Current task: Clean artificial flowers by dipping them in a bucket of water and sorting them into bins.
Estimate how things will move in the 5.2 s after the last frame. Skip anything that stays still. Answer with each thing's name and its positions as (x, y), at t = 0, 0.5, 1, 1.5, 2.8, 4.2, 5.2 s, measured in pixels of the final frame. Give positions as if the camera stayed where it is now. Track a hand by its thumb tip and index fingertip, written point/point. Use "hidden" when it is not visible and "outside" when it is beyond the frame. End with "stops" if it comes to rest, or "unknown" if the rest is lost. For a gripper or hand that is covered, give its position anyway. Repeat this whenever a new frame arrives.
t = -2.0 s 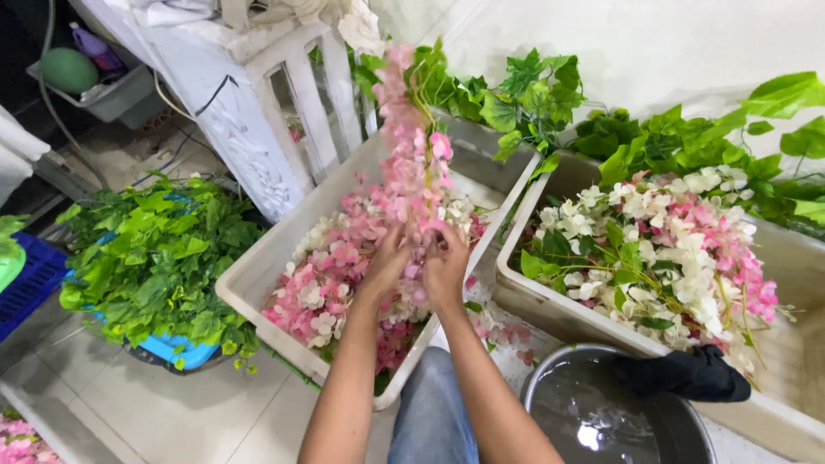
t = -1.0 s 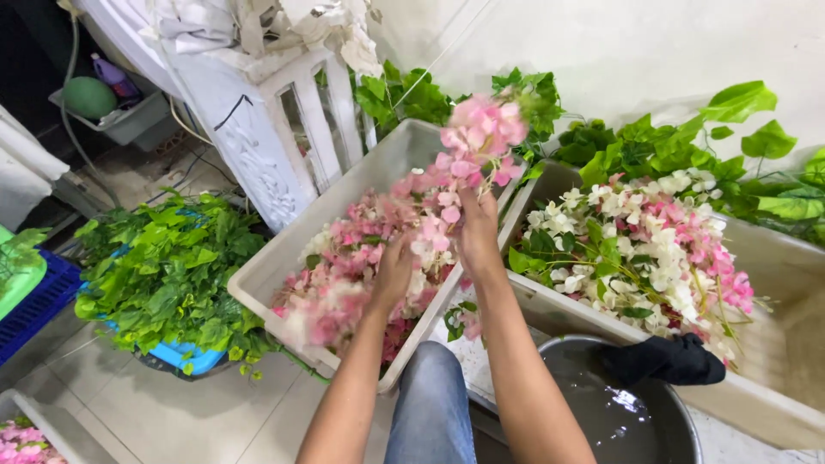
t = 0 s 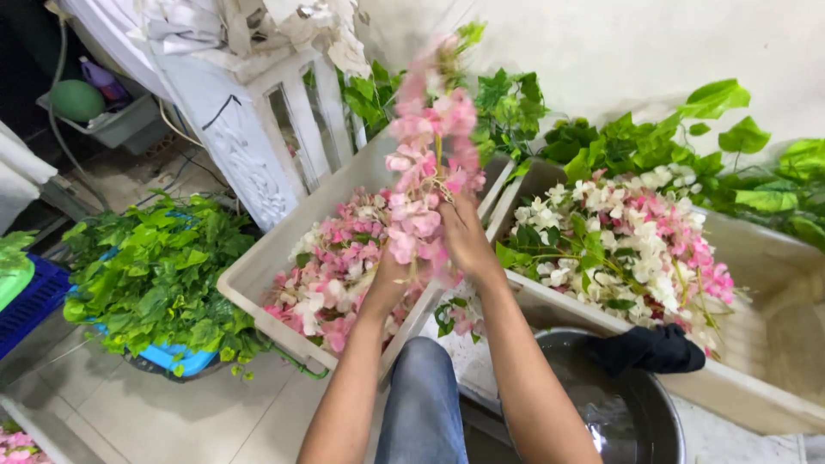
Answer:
pink artificial flower spray: (429, 161) (391, 214) (413, 167) (447, 145) (452, 175) (475, 135) (610, 134)
left hand: (427, 259)/(418, 231) (408, 248)/(400, 232) (412, 219)/(419, 169) (368, 244)/(309, 230) (427, 173)/(440, 192) (447, 188)/(387, 145) (544, 320)/(561, 268)
right hand: (448, 206)/(434, 211) (419, 248)/(415, 236) (461, 236)/(488, 219) (468, 230)/(486, 198) (435, 264)/(428, 266) (464, 213)/(459, 243) (555, 259)/(614, 234)

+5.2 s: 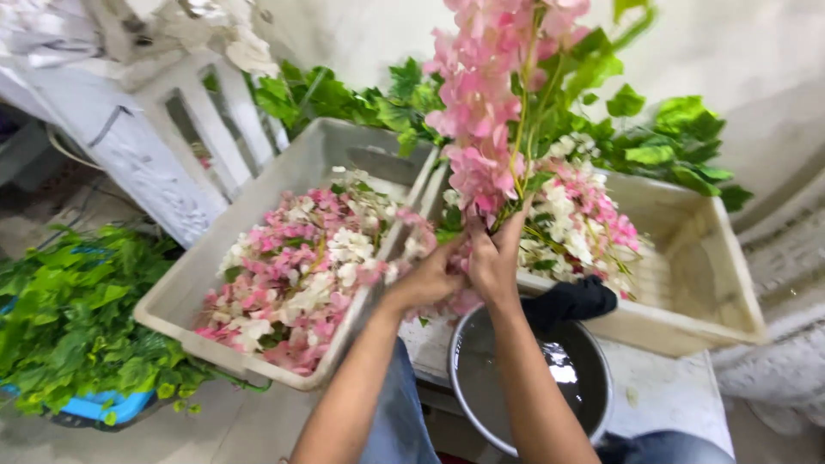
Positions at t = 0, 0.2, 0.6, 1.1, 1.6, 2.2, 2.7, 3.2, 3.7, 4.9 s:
pink artificial flower spray: (496, 103) (559, 162) (552, 205) (570, 209) (568, 220) (544, 224) (530, 228) (518, 222) (501, 220) (508, 232)
black cloth: (571, 302) (571, 302) (575, 298) (601, 315) (554, 326) (549, 339) (602, 327) (577, 327) (570, 338) (548, 352)
left hand: (469, 284)/(478, 234) (526, 302)/(530, 299) (549, 327)/(541, 320) (550, 315)/(544, 325) (546, 314)/(556, 310) (546, 290)/(542, 307) (543, 272)/(555, 284) (539, 261)/(555, 262) (514, 261)/(538, 260) (524, 275)/(545, 294)
right hand: (470, 226)/(516, 194) (518, 239)/(593, 212) (570, 315)/(597, 285) (634, 316)/(628, 311) (551, 332)/(549, 313) (546, 340)/(544, 331) (605, 329)/(613, 316) (574, 343)/(576, 320) (586, 364)/(574, 336) (546, 367)/(548, 341)

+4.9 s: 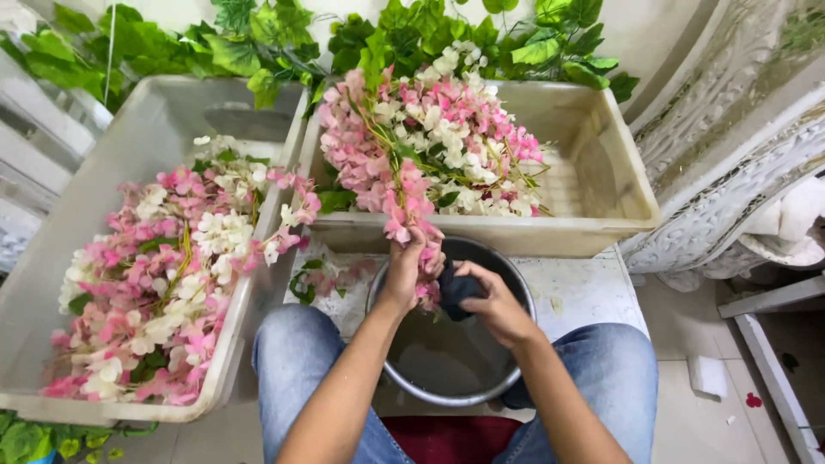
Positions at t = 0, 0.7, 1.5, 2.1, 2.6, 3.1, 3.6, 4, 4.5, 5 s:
pink artificial flower spray: (384, 178) (412, 153) (427, 193) (455, 206) (479, 231) (487, 242) (456, 254) (446, 288) (433, 291) (432, 292)
black cloth: (459, 291) (477, 260) (463, 287) (460, 266) (495, 253) (497, 257) (490, 275) (443, 259) (445, 230) (470, 207)
left hand: (412, 221)/(439, 235) (474, 261)/(460, 264) (470, 238)/(465, 239) (442, 237)/(450, 237) (454, 248)/(472, 260) (472, 273)/(449, 235) (444, 254)/(444, 238) (448, 257)/(447, 248) (443, 261)/(443, 245) (441, 265)/(450, 243)
right hand: (455, 310)/(451, 283) (461, 267)/(476, 251) (457, 284)/(465, 264) (461, 288)/(454, 236) (495, 245)/(485, 243) (475, 261)/(485, 254) (475, 287)/(499, 254) (448, 280)/(427, 228) (455, 236)/(436, 212) (490, 224)/(462, 182)

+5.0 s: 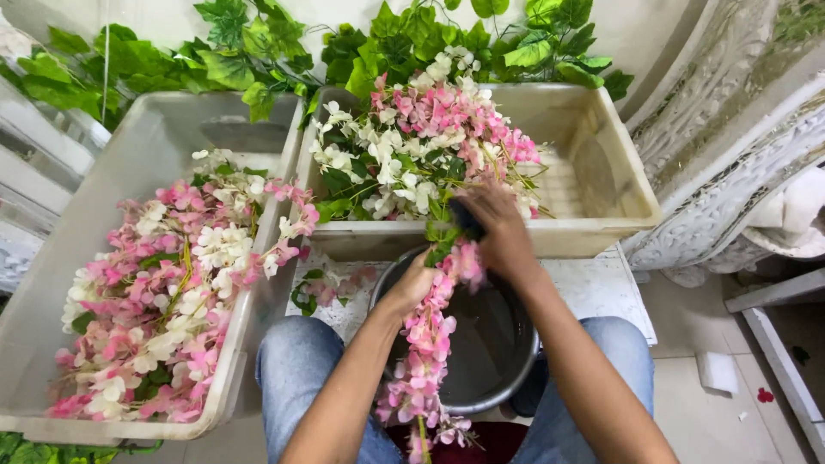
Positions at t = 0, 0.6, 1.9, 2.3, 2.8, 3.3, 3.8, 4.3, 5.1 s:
pink artificial flower spray: (432, 303) (435, 298) (445, 255) (508, 221) (405, 184) (432, 171) (382, 198) (369, 196) (362, 172)
black cloth: (465, 218) (458, 226) (452, 277) (499, 248) (473, 253) (468, 269) (448, 261) (434, 309) (436, 272)
left hand: (440, 275)/(449, 253) (450, 275)/(446, 260) (441, 243)/(437, 239) (491, 305)/(490, 273) (416, 228)/(433, 248) (448, 247)/(447, 237) (453, 228)/(462, 225) (428, 232)/(427, 243) (478, 256)/(470, 255)
right hand: (486, 233)/(456, 193) (443, 258)/(448, 199) (433, 298)/(436, 276) (485, 247)/(499, 234) (473, 235)/(471, 241) (439, 291)/(444, 284) (438, 283)/(437, 269) (438, 330)/(432, 306) (485, 253)/(465, 220)

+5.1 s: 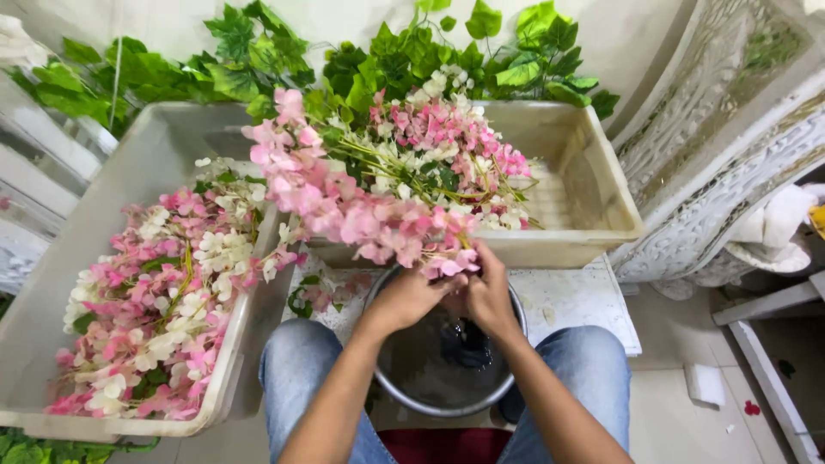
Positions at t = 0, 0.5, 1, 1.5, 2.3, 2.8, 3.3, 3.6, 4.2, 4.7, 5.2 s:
pink artificial flower spray: (355, 200) (436, 126) (423, 109) (429, 171) (429, 175) (428, 186) stops
black cloth: (464, 343) (464, 343) (464, 343) (464, 343) (464, 343) (420, 325) (436, 349) (437, 337) (423, 314) (439, 311) (461, 320)
left hand: (462, 279)/(455, 278) (423, 181)/(424, 193) (425, 78)/(443, 38) (399, 164)/(402, 135) (397, 163)/(391, 134) (421, 338)/(420, 306) (420, 341)/(430, 334) (433, 328)/(447, 317) (416, 295)/(415, 308) (432, 296)/(441, 287) (471, 338)/(453, 269)
right hand: (469, 277)/(450, 246) (477, 224)/(472, 215) (491, 156)/(488, 157) (457, 143)/(466, 110) (434, 204)/(445, 176) (427, 330)/(421, 310) (441, 353)/(436, 326) (443, 352)/(446, 334) (441, 345)/(446, 343) (440, 333)/(448, 306) (470, 291)/(450, 310)

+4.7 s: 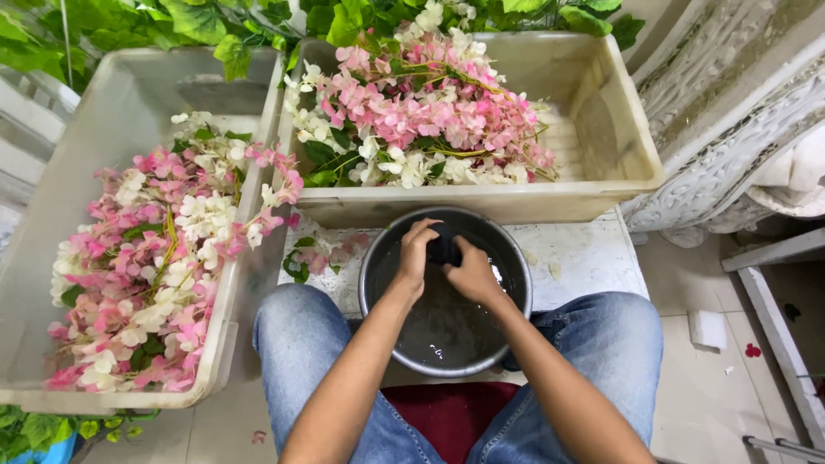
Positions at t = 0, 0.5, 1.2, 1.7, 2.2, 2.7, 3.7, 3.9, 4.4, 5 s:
black cloth: (443, 247) (466, 257) (460, 262) (442, 279) (435, 258) (458, 215) (471, 202) stops
pink and white artificial flower strand: (277, 189) (277, 189) (277, 189) (277, 189) (277, 189) (277, 189) (277, 189) (277, 189) (285, 175) (176, 225)
left hand: (436, 232)/(445, 221) (477, 275)/(459, 202) (462, 243)/(476, 222) (423, 231)/(428, 227) (427, 220)/(426, 214) (417, 216)/(414, 205) (445, 269)/(450, 264) (440, 264)/(442, 263) (242, 190)/(235, 178) (63, 234)/(90, 215)
right hand: (444, 270)/(453, 242) (477, 226)/(455, 246) (487, 225)/(465, 243) (434, 242)/(422, 249) (449, 235)/(438, 249) (512, 216)/(537, 203) (454, 247)/(444, 247) (452, 248)/(443, 246) (274, 188)/(272, 174) (106, 232)/(94, 226)

